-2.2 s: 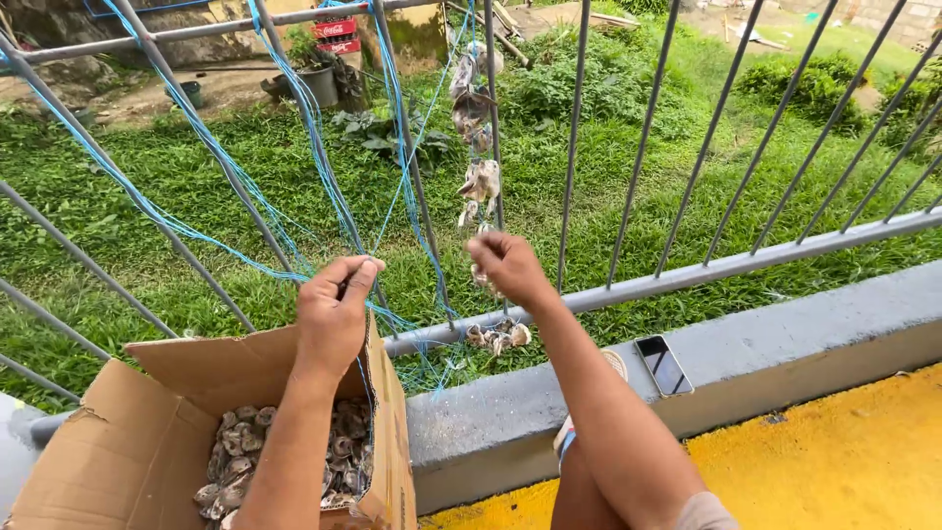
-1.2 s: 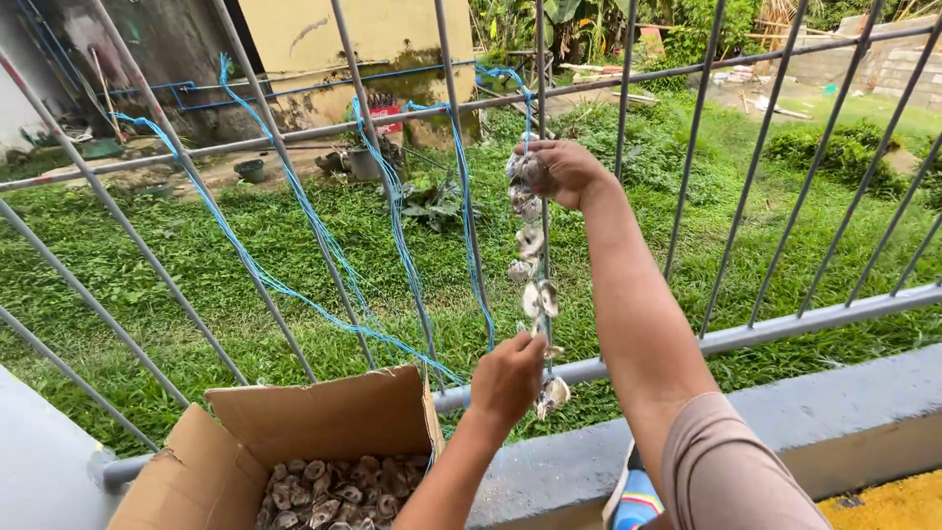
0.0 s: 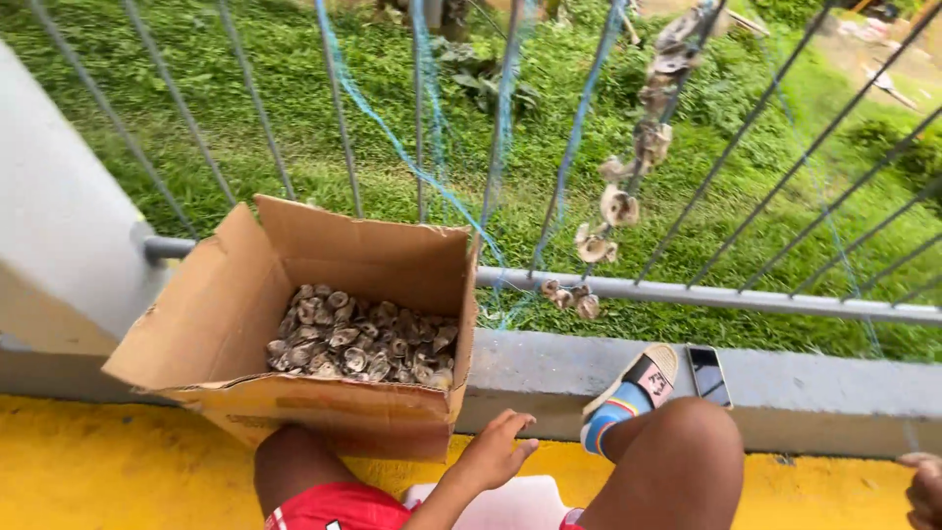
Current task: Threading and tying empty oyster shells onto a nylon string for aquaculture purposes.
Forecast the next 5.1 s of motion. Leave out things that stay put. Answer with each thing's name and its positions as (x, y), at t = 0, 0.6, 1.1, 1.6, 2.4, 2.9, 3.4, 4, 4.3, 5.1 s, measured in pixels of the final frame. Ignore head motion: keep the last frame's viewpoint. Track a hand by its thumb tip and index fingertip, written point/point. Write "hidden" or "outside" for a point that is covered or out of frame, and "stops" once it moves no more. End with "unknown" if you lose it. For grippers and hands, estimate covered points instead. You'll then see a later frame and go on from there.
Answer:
blue nylon string strand: (839, 250) (625, 312) (587, 346) (583, 339) hidden hidden (662, 248) (619, 322) (621, 332) (606, 321)
small oyster shell: hidden hidden hidden hidden hidden hidden hidden (476, 318) (480, 332) (485, 384)
left hand: (536, 444)/(533, 423) (594, 385)/(605, 400) (559, 422)/(567, 430) (514, 523)/(528, 521) (443, 348)/(433, 356) (442, 309)/(437, 304) (423, 295)/(425, 292) (474, 330)/(476, 324) (477, 343)/(473, 337) (492, 391)/(487, 378)
right hand: (909, 474)/(890, 475) (597, 517)/(585, 502) (556, 514)/(552, 508) (522, 506)/(504, 467) unknown

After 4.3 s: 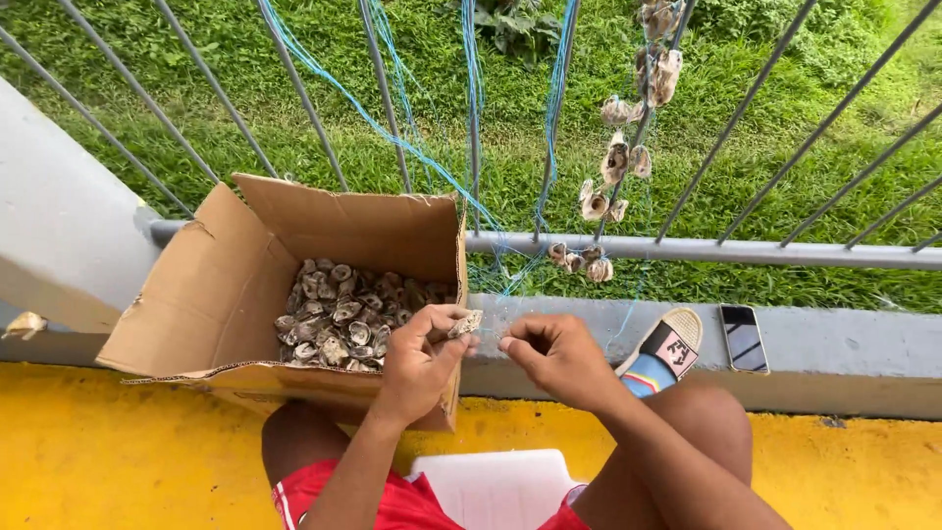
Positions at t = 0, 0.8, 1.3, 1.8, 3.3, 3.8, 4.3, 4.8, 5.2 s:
blue nylon string strand: (624, 321) (604, 311) (597, 315) (591, 324) hidden hidden (819, 133) (763, 45) (778, 41)
small oyster shell: (465, 324) (473, 379) (473, 381) (464, 379) hidden outside outside outside outside
left hand: (462, 337)/(458, 330) (482, 385)/(479, 370) (476, 381)/(485, 359) (487, 382)/(476, 347) unknown
right hand: (505, 343)/(509, 358) (494, 394)/(477, 347) (485, 372)/(469, 347) (495, 398)/(474, 387) unknown

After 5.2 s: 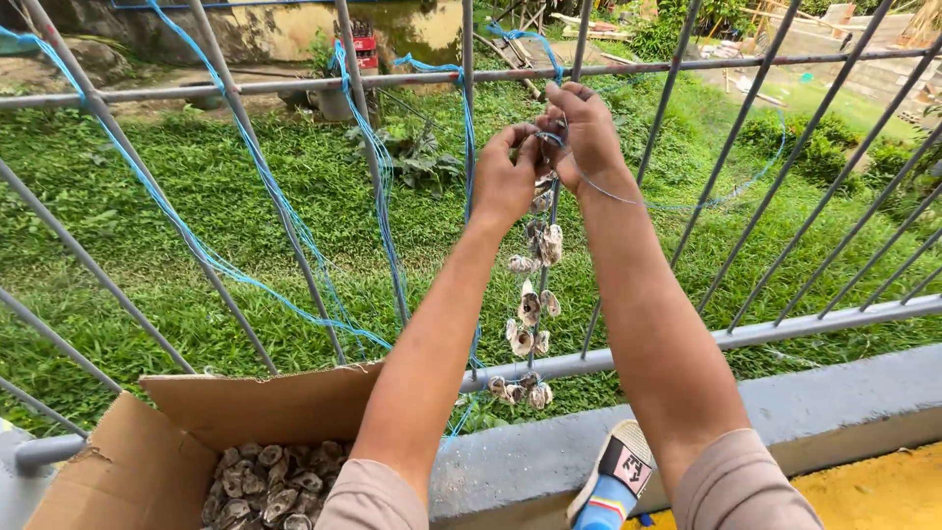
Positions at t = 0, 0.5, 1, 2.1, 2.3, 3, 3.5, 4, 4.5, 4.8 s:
blue nylon string strand: (626, 200) (612, 212) (596, 192) (570, 291) (588, 280) (547, 219) (568, 286) (640, 505) (664, 417) (565, 355)
left hand: (535, 136)/(541, 133) (540, 137)/(542, 128) (553, 143)/(550, 125) (542, 139)/(551, 139) (547, 138)/(555, 140) (538, 152)/(549, 161) (350, 429)/(344, 438) (323, 512)/(326, 504) (330, 489)/(331, 483) (348, 412)/(353, 407)
right hand: (550, 92)/(564, 86) (557, 93)/(550, 93) (545, 88)/(559, 94) (592, 384)/(583, 388) (579, 204)/(580, 198) (542, 218)/(532, 214) (559, 406)/(553, 422) outside (705, 497)/(697, 479) (548, 421)/(536, 413)

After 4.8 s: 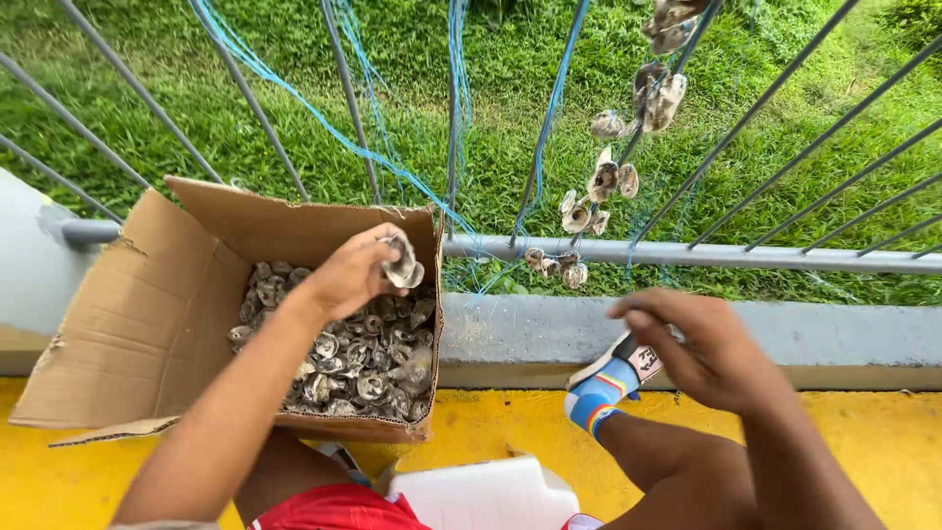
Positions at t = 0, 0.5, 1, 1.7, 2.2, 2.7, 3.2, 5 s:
blue nylon string strand: (677, 250) (811, 172) (769, 152) (815, 168) (786, 187) (785, 184) (777, 173) (718, 214)
flat whitish oyster shell: (400, 262) (555, 293) (572, 272) (569, 333) (569, 320) (567, 321) (562, 319) (585, 73)
left hand: (402, 260)/(407, 255) (539, 270)/(545, 270) (541, 265)/(548, 264) (577, 301)/(587, 307) (573, 309)/(573, 295) (572, 309)/(577, 298) (564, 304)/(570, 293) (580, 72)/(578, 52)
right hand: (633, 318)/(620, 306) (583, 306)/(583, 291) (591, 280)/(595, 283) (593, 303)/(584, 285) (614, 297)/(609, 293) (594, 314)/(586, 304) (596, 311)/(582, 303) outside

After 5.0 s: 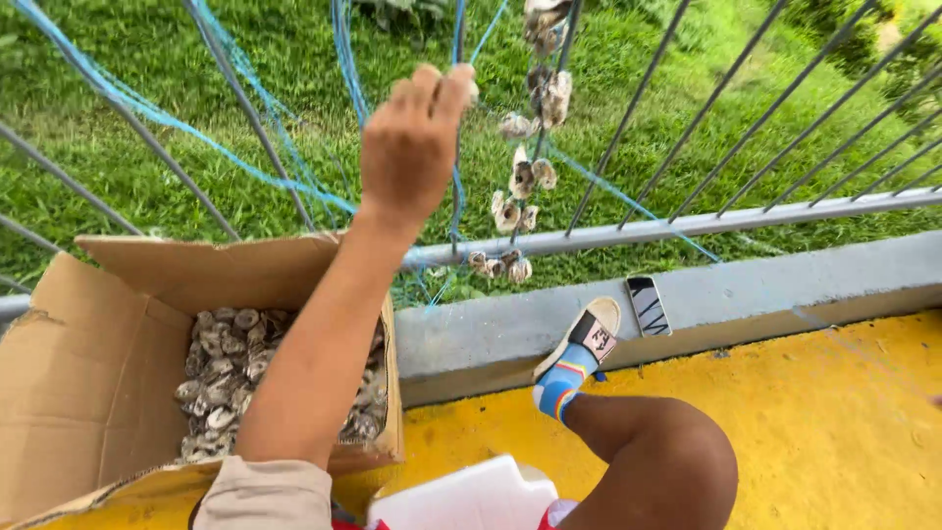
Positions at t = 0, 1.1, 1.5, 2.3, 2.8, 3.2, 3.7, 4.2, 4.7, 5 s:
blue nylon string strand: (633, 203) (591, 28) (543, 159) (564, 69) (573, 55) (546, 153) (547, 138) (550, 95) (553, 104) (546, 164)
flat whitish oyster shell: (468, 91) (545, 63) (535, 73) (530, 74) (548, 71) (543, 87) (540, 97) (538, 95) (541, 102) (549, 106)
left hand: (463, 91)/(458, 73) (549, 58)/(545, 40) (540, 62)/(547, 62) (536, 70)/(533, 61) (555, 61)/(555, 53) (545, 71)/(549, 75) (544, 86)/(547, 87) (542, 86)/(549, 79) (545, 92)/(552, 77) (536, 119)/(531, 109)
right hand: (902, 451)/(883, 439) (594, 6)/outside (535, 231)/(533, 235) (543, 68)/(546, 54) (575, 59)/(558, 54) (542, 191)/(534, 200) (566, 166)/(550, 164) (552, 97)/(546, 102) (552, 107)/(544, 108) (546, 213)/(539, 214)

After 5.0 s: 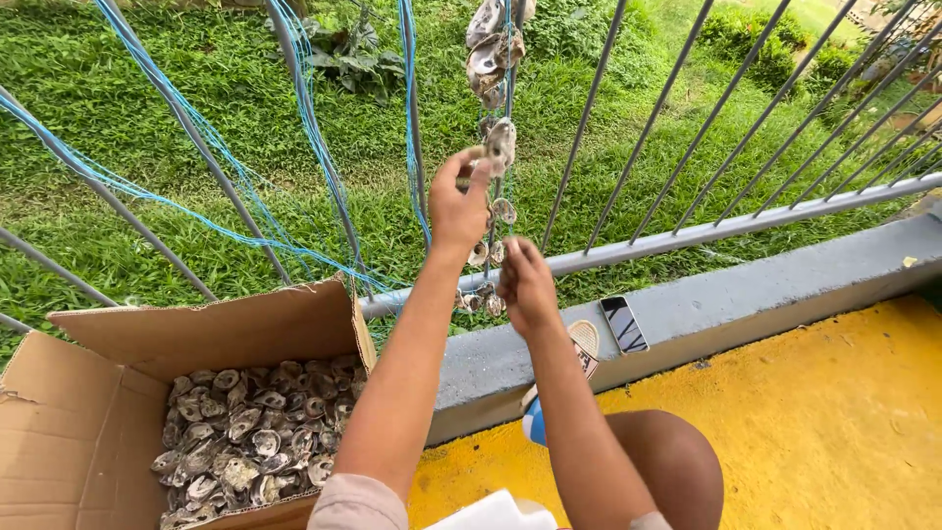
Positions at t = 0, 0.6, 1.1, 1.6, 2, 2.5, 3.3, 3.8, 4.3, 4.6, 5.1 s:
blue nylon string strand: (505, 199) (509, 227) (509, 139) (511, 130) (502, 117) (500, 121) (499, 123) (502, 126) (498, 121) stops
left hand: (489, 161)/(484, 152) (505, 124)/(503, 111) (511, 135)/(503, 119) (518, 140)/(498, 119) (508, 135)/(489, 123) (504, 138)/(485, 119) (503, 141)/(486, 120) (506, 146)/(494, 126) (505, 144)/(482, 120) (502, 144)/(481, 133) (509, 144)/(484, 129)
right hand: (511, 243)/(505, 244) (518, 337)/(515, 335) (509, 146)/(507, 145) (519, 122)/(513, 129) (504, 117)/(505, 121) (506, 122)/(501, 134) (507, 121)/(500, 136) (508, 116)/(505, 125) (504, 130)/(507, 134) (508, 127)/(508, 131) (499, 122)/(495, 129)

